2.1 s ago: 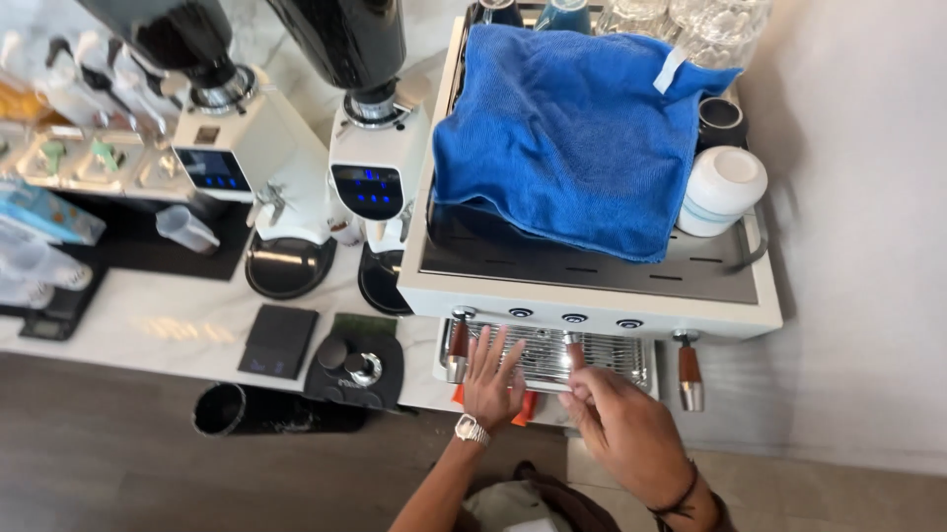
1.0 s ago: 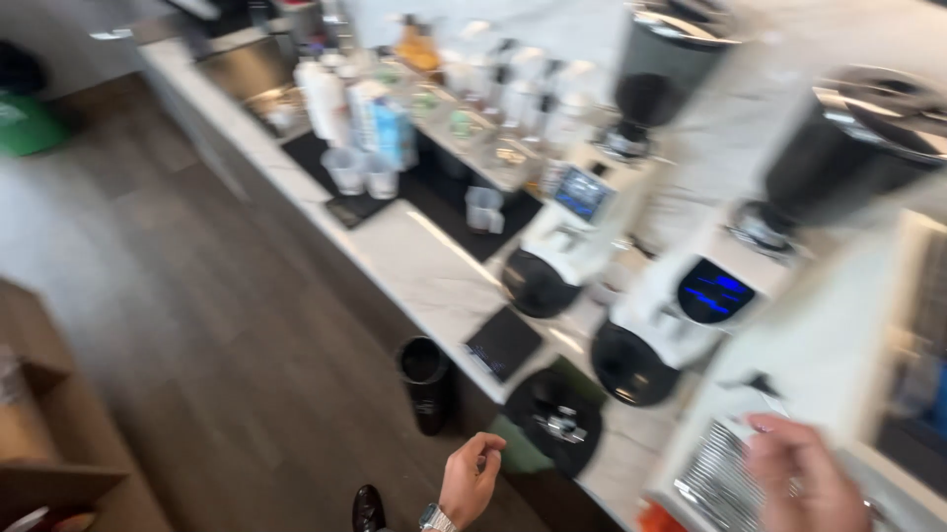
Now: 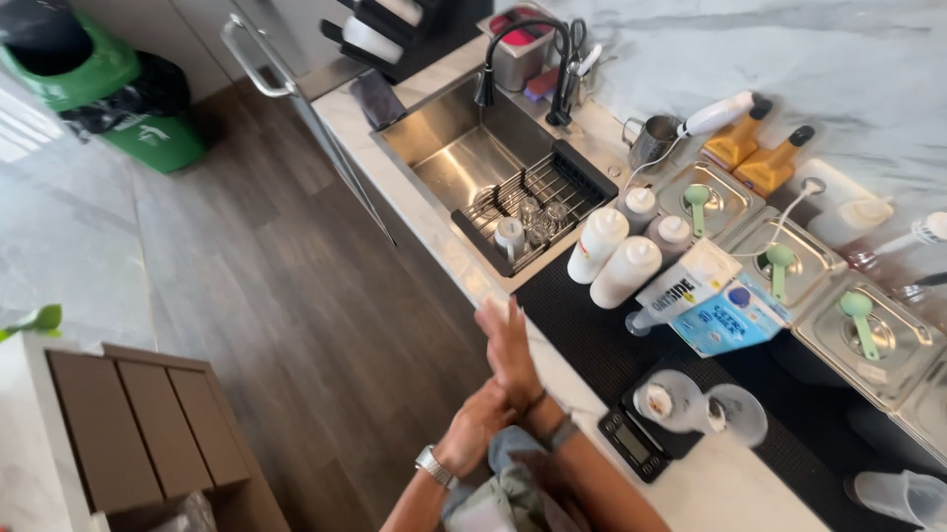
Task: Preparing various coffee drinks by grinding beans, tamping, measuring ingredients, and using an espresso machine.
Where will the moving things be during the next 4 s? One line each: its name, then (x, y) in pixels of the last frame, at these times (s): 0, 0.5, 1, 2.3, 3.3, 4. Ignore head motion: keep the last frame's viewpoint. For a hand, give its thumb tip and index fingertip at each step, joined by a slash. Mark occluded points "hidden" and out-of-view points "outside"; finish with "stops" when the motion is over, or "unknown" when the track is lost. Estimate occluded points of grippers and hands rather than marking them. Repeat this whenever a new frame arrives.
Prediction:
clear shot glass: (530, 211) (540, 211) (538, 119) outside outside outside
clear shot glass: (537, 233) (557, 224) (553, 218) outside hidden outside
left hand: (493, 394)/(510, 382) (532, 220)/(546, 207) (539, 134)/(534, 126) outside outside outside
right hand: (495, 350)/(486, 319) (539, 260)/(540, 242) (535, 250)/(558, 261) outside unknown

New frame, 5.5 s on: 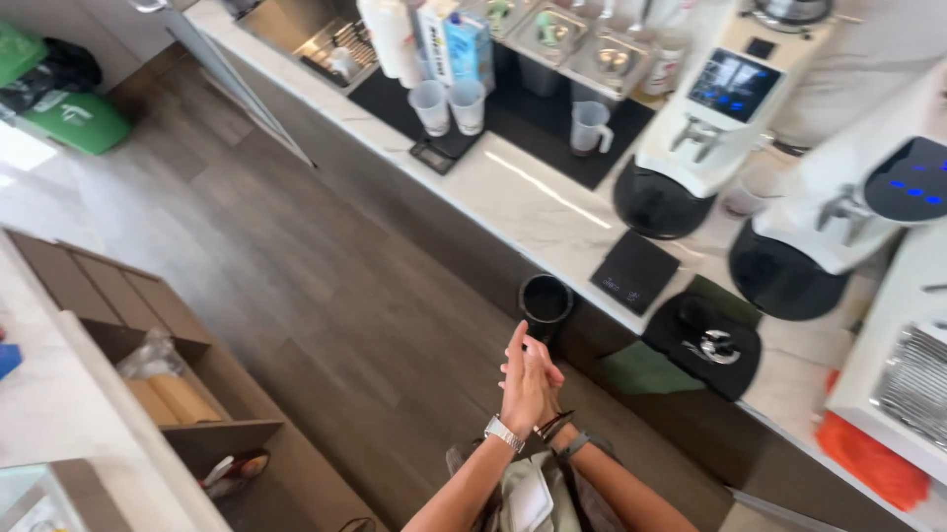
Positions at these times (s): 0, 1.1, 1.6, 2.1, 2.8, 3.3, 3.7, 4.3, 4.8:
clear plastic measuring jug: (589, 127) (589, 127) (579, 115) (496, 58) (473, 64) (477, 72) (482, 69) stops
left hand: (530, 349)/(532, 324) (427, 145)/(436, 140) (414, 158)/(421, 156) (418, 178)/(421, 172) (422, 190)/(423, 170) (422, 188)/(423, 169) (424, 189)/(423, 169) (423, 191)/(425, 178) (421, 186)/(432, 167)
right hand: (515, 366)/(510, 368) (555, 145)/(562, 140) (592, 123)/(596, 120) (513, 55)/(517, 53) (486, 57)/(486, 57) (485, 65)/(488, 66) (488, 64)/(490, 65) (489, 59)/(492, 59) (489, 57)/(492, 56)

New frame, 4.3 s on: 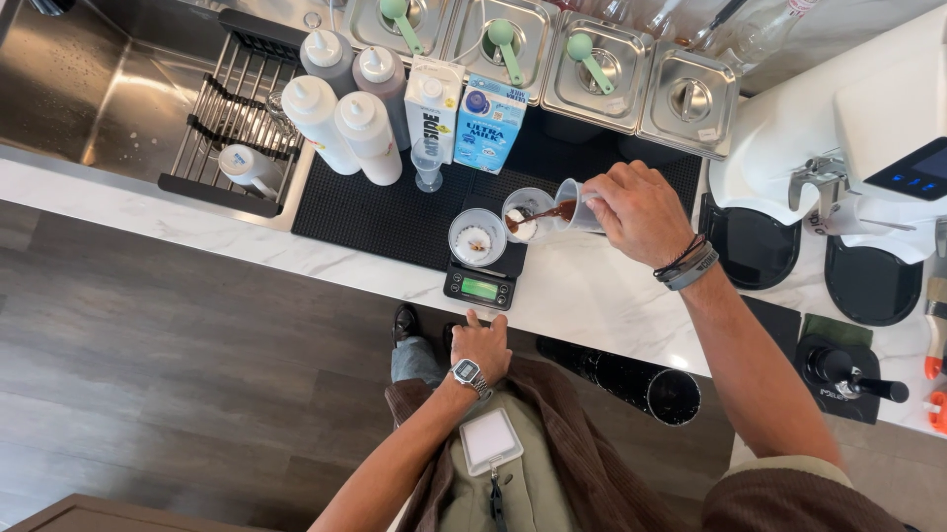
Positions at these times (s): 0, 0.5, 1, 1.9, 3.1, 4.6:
clear plastic measuring jug: (579, 205) (581, 205) (580, 205) (579, 213) (585, 216) (642, 206)
left hand: (509, 354)/(493, 328) (507, 353)/(501, 315) (510, 353)/(506, 303) (512, 353)/(506, 302) (511, 350)/(505, 300) (503, 348)/(486, 320)
right hand: (593, 202)/(591, 196) (596, 201)/(594, 194) (597, 202)/(594, 196) (602, 211)/(596, 205) (614, 211)/(610, 202) (504, 244)/(539, 210)

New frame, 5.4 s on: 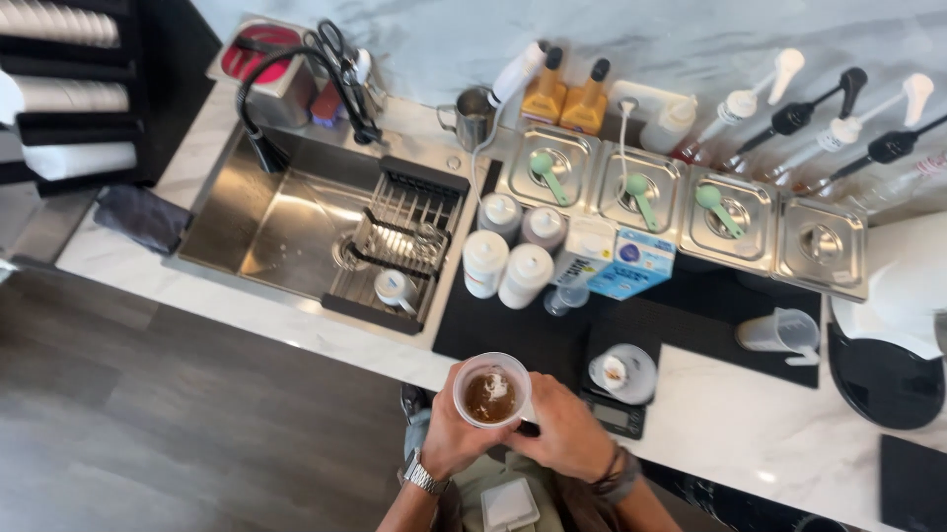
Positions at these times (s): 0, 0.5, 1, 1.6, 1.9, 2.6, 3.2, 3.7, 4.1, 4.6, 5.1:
clear plastic drink cup: (491, 392) (284, 280) (274, 283) (281, 282) (294, 274) (425, 325) (453, 326) (459, 331) (460, 335) (453, 342) (452, 345)
white handheld electric frother: (516, 72) (532, 77) (523, 62) (540, 47) (489, 110) (471, 324) (517, 323) (515, 320) (518, 326) (511, 334) (509, 338)
left hand: (519, 423)/(490, 365) (325, 307)/(289, 252) (314, 312)/(290, 269) (324, 312)/(299, 264) (339, 307)/(311, 259) (453, 351)/(434, 302) (436, 361)/(431, 322) (463, 304)/(467, 300) (463, 312)/(464, 309) stops
right hand: (510, 432)/(512, 384) (484, 72)/(518, 92) (500, 51)/(526, 55) (516, 22)/(541, 29) (442, 76)/(467, 65) (436, 317)/(461, 313) (482, 314)/(506, 311) (480, 316)/(503, 312) (484, 319)/(506, 316) (479, 322)/(502, 320) (477, 325)/(499, 323)

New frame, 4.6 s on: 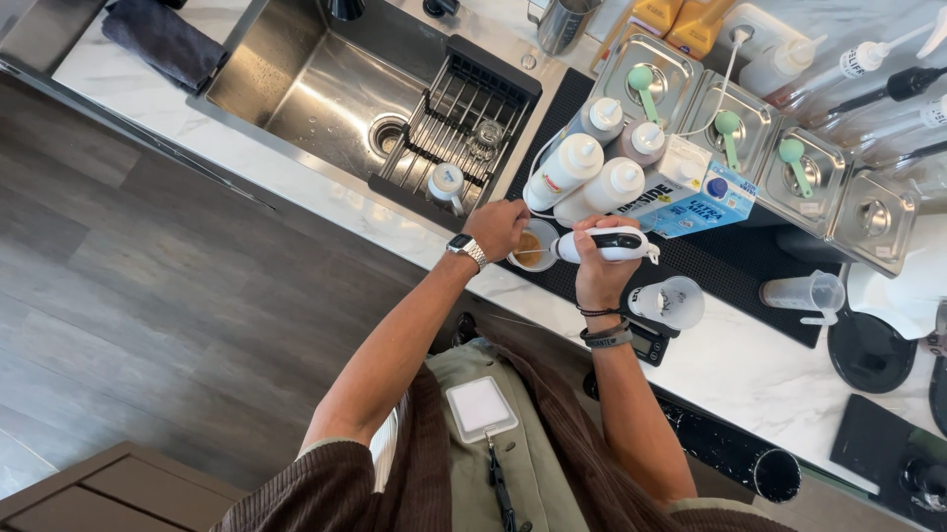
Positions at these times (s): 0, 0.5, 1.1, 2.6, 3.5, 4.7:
left hand: (526, 223)/(525, 222) (530, 223)/(532, 221) (528, 225)/(531, 226) (525, 229)/(531, 223) (527, 226)/(534, 225) (546, 263)/(547, 218)

